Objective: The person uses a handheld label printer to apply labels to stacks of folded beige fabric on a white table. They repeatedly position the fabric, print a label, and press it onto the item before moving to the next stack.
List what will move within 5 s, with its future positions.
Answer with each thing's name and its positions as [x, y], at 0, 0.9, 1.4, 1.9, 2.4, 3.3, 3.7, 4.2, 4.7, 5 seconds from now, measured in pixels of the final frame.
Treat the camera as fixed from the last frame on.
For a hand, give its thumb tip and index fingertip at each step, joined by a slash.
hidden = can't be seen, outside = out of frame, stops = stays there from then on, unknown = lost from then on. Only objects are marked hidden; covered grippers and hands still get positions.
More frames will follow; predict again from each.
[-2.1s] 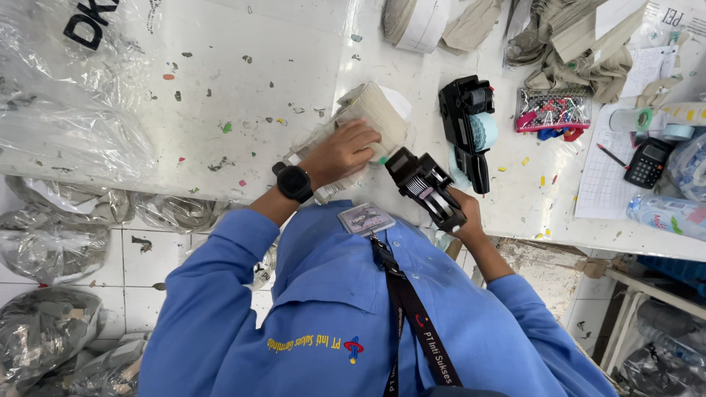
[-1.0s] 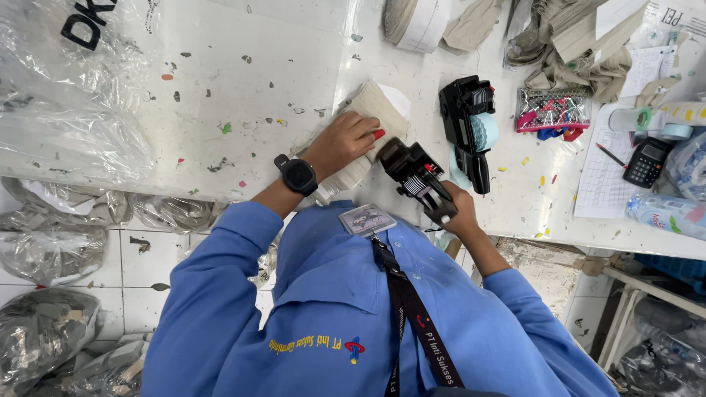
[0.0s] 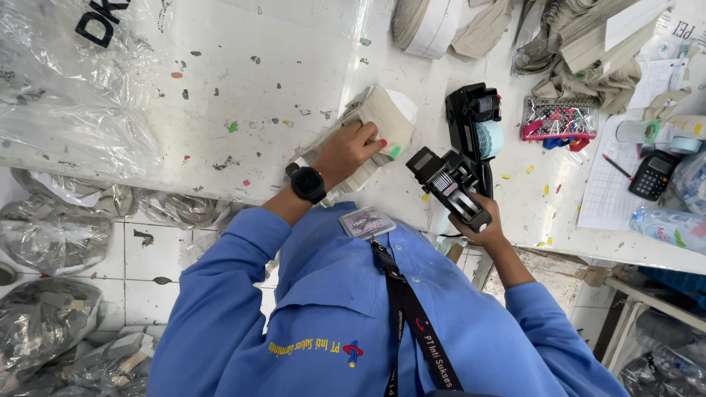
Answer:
black handheld label gun with purple dial: [448, 187] [430, 171] [453, 183] [451, 168] [455, 143] stops
stack of folded beige fabric pieces: [360, 140] [364, 139] [368, 134] [368, 139] [362, 149] [367, 151] [361, 150] [355, 158] [348, 151] [358, 149]
left hand: [379, 138]/[371, 147] [390, 140]/[390, 138] [385, 130]/[378, 144] [377, 139]/[347, 112] [368, 150]/[335, 124] [362, 138]/[331, 113] [369, 159]/[332, 119] [363, 162]/[323, 130] [299, 147]/[294, 102] [403, 132]/[401, 109]
right hand: [450, 214]/[464, 217] [434, 201]/[453, 208] [449, 208]/[462, 212] [444, 205]/[453, 204] [384, 151]/[416, 107] [373, 162]/[387, 123] [369, 136]/[386, 110] [374, 133]/[388, 123] [370, 123]/[385, 95] [422, 127]/[421, 103]

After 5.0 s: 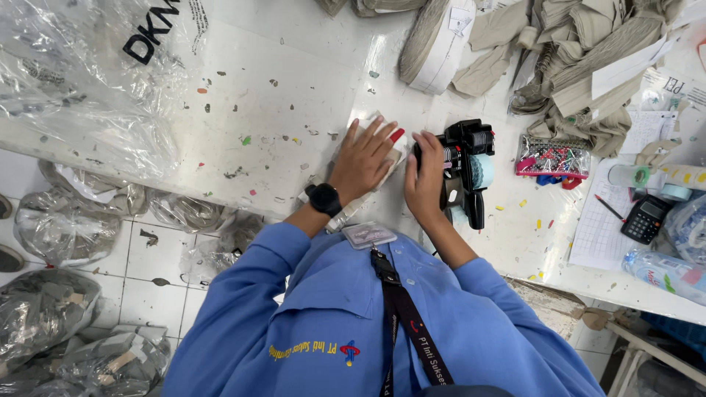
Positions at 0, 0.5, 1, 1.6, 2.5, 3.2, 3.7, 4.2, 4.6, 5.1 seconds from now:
black handheld label gun with purple dial: [448, 170] [441, 177] [442, 217] [420, 235] [415, 229] [420, 235] [413, 226] [406, 219] [417, 230] [411, 221]
left hand: [396, 160]/[396, 139] [416, 169]/[417, 151] [375, 183]/[367, 184] [374, 194]/[370, 192] [374, 185]/[363, 187] [369, 201]/[371, 195] [374, 191]/[365, 189] [371, 181]/[361, 180] [373, 200]/[364, 195] [372, 180]/[367, 180]
right hand: [413, 156]/[414, 136] [427, 216]/[442, 210] [421, 248]/[426, 238] [422, 252]/[429, 253] [417, 251]/[425, 244] [418, 254]/[420, 246] [418, 245]/[427, 241] [413, 240]/[417, 232] [411, 244]/[420, 240] [418, 239]/[425, 242]

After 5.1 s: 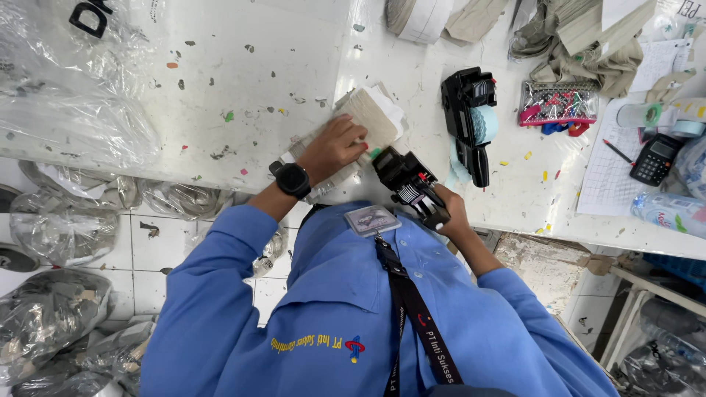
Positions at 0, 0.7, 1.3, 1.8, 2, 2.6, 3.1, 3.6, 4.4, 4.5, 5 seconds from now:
black handheld label gun with purple dial: [411, 185] [423, 195] [410, 183] [415, 184] [419, 190] [421, 190] [416, 183] [415, 184] [421, 185] [425, 190] [411, 183]
left hand: [367, 145]/[362, 145] [363, 155]/[355, 155] [365, 141]/[359, 142] [364, 148]/[356, 147] [368, 167]/[362, 160] [365, 173]/[364, 161] [364, 140]/[358, 142] [371, 139]/[369, 138] [368, 158]/[363, 153] [369, 156]/[366, 151] [372, 138]/[371, 135]
right hand: [421, 203]/[428, 205] [431, 214]/[433, 202] [413, 205]/[419, 200] [419, 206]/[425, 201] [420, 214]/[433, 204] [428, 199]/[437, 204] [422, 204]/[428, 196] [417, 197]/[424, 205] [426, 214]/[435, 203] [422, 204]/[430, 206] [411, 203]/[422, 204]

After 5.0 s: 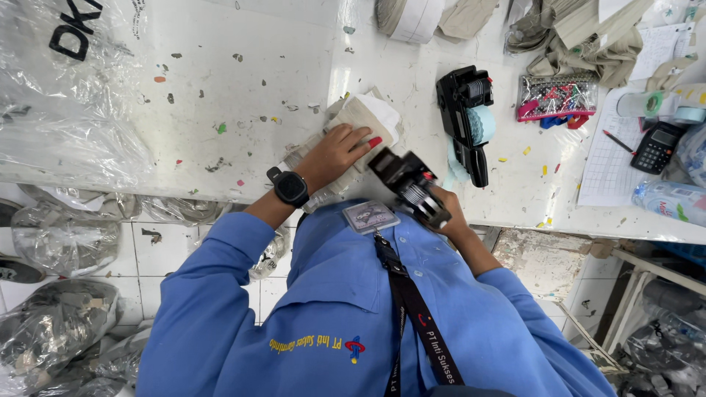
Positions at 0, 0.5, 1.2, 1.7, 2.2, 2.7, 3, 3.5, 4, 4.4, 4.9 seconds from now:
black handheld label gun with purple dial: [410, 187] [424, 193] [421, 193] [406, 185] [423, 193] [434, 182] [429, 176] [432, 181] [415, 174] [430, 173] [423, 170]
left hand: [369, 148]/[367, 145] [367, 149]/[362, 155] [365, 147]/[363, 154] [368, 143]/[364, 149] [367, 147]/[360, 154] [350, 164]/[351, 164] [368, 133]/[362, 141] [364, 167]/[375, 150] [365, 143]/[372, 141] [380, 134]/[369, 142] [374, 125]/[369, 133]
right hand: [411, 209]/[423, 209] [422, 217]/[433, 218] [417, 215]/[427, 215] [410, 206]/[421, 200] [427, 220]/[439, 211] [434, 210]/[445, 205] [422, 204]/[437, 210] [421, 201]/[435, 204] [427, 204]/[434, 194] [430, 191]/[424, 179] [436, 200]/[440, 185]

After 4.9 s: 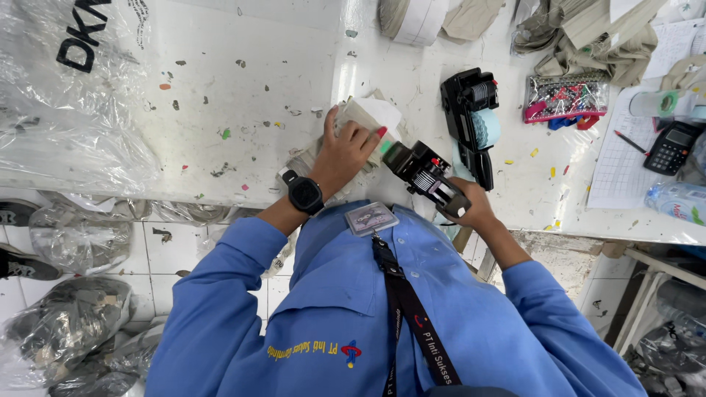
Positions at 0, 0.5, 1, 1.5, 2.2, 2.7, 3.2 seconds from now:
black handheld label gun with purple dial: [425, 176] [438, 175] [421, 166] [438, 174] [436, 184] [435, 185] [441, 189]
right hand: [437, 206]/[442, 191] [442, 199]/[453, 195] [426, 195]/[437, 189] [434, 209]/[448, 208] [425, 203]/[436, 203] [432, 219]/[447, 220] [444, 225]/[455, 226]

